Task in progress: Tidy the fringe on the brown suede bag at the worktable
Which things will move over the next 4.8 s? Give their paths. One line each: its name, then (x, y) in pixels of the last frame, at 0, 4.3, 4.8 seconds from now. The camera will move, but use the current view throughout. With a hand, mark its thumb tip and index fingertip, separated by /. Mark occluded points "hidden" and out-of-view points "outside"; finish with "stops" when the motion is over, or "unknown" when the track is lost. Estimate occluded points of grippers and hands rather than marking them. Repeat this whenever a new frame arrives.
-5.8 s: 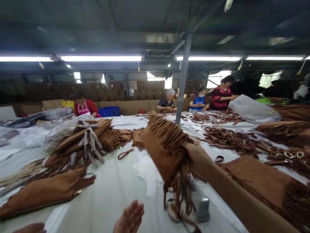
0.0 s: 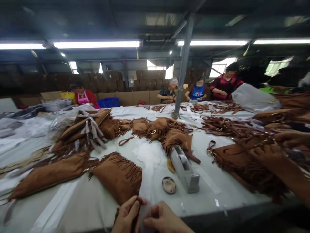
brown suede fringed bag: (120, 177) (115, 184) (116, 184)
long translucent wrapping strip: (146, 194) outside outside
left hand: (139, 199)/(143, 204) outside outside
right hand: (145, 226)/(148, 229) (102, 221)/outside outside

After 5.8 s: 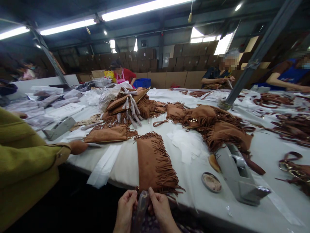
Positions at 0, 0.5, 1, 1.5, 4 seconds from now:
left hand: (138, 190)/(138, 196) (144, 197)/(143, 201) (140, 194)/(137, 204) (139, 205)/(145, 211) (138, 199)/(139, 196)
right hand: (148, 186)/(147, 203) (150, 186)/(148, 204) (140, 193)/(141, 206) (136, 194)/(139, 205) (143, 182)/(145, 200)

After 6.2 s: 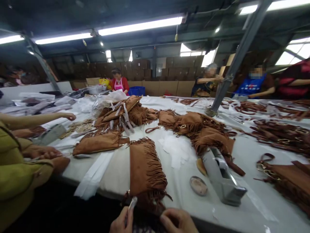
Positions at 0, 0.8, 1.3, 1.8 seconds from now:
left hand: (132, 207)/(134, 211) (130, 210)/(129, 201) (133, 204)/(134, 215) (132, 203)/(130, 218)

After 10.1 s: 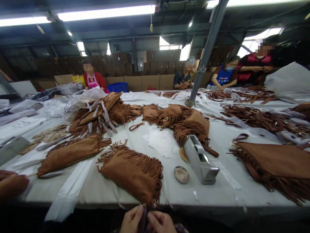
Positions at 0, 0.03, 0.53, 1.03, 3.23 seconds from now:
left hand: (142, 205)/(145, 217) (142, 205)/(145, 217) (142, 200)/(143, 209) (138, 198)/(139, 210) unknown
right hand: (148, 213)/(146, 225) (147, 213)/(145, 223) (151, 206)/(148, 219) (141, 202)/(143, 216) (141, 200)/(145, 218)

